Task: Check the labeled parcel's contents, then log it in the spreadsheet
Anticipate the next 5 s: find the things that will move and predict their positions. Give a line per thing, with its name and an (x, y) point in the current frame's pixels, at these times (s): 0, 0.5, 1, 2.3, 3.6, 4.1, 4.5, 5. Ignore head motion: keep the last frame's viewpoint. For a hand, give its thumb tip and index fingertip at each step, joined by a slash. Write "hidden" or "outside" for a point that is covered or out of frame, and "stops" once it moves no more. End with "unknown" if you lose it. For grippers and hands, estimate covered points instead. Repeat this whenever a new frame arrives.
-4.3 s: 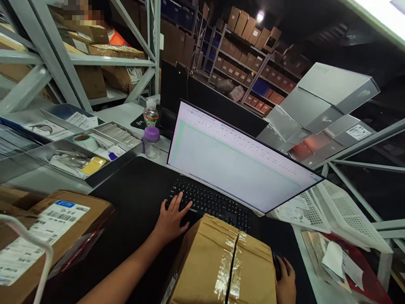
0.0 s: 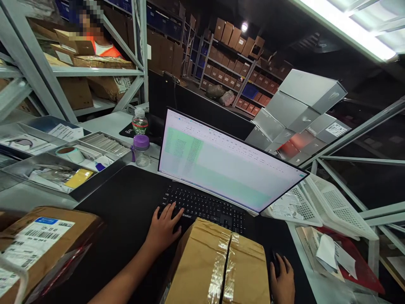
right hand: (272, 262)/(276, 255) (272, 266)/(278, 259) (272, 265)/(277, 255) (278, 263)/(284, 258) (279, 265)/(281, 257) (279, 260)/(281, 254) (278, 258)/(281, 253) (277, 261)/(277, 254)

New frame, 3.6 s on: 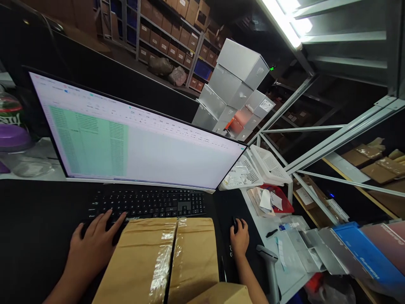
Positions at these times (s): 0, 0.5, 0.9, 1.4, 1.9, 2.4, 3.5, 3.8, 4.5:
left hand: (117, 233)/(122, 215) (117, 234)/(123, 215) (118, 234)/(123, 215) (115, 236)/(123, 216) (116, 236)/(124, 216) (117, 234)/(124, 216) (119, 235)/(124, 216) (118, 235)/(124, 217) (115, 233)/(104, 213)

